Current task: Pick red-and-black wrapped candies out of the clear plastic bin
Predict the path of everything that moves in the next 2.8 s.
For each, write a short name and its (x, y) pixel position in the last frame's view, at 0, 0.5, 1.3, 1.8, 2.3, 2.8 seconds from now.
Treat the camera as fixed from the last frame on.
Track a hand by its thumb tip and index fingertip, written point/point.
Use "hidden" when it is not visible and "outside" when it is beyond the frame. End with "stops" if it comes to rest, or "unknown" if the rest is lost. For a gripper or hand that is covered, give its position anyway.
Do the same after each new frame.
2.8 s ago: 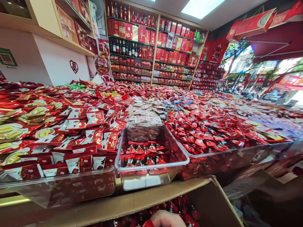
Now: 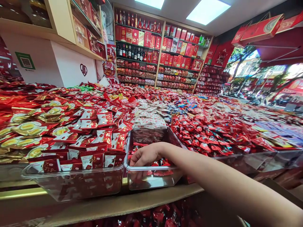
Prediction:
red-and-black wrapped candy: hidden hidden (122, 179) (150, 125) (141, 140) hidden
right hand: (134, 177)/(133, 175) (137, 175)/(134, 176) (137, 172)/(133, 175) (142, 181)/(130, 171) (139, 161)/(134, 159) (141, 154)/(140, 150)

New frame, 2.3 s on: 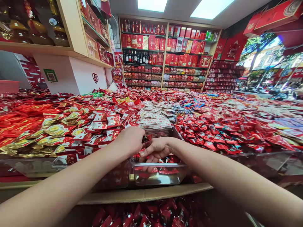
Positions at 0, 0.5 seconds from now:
right hand: (143, 157)/(140, 155) (145, 151)/(145, 147)

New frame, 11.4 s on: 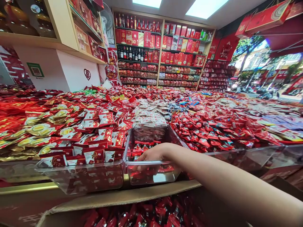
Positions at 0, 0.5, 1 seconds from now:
right hand: (135, 178)/(133, 176) (137, 176)/(138, 176) (148, 167)/(145, 169)

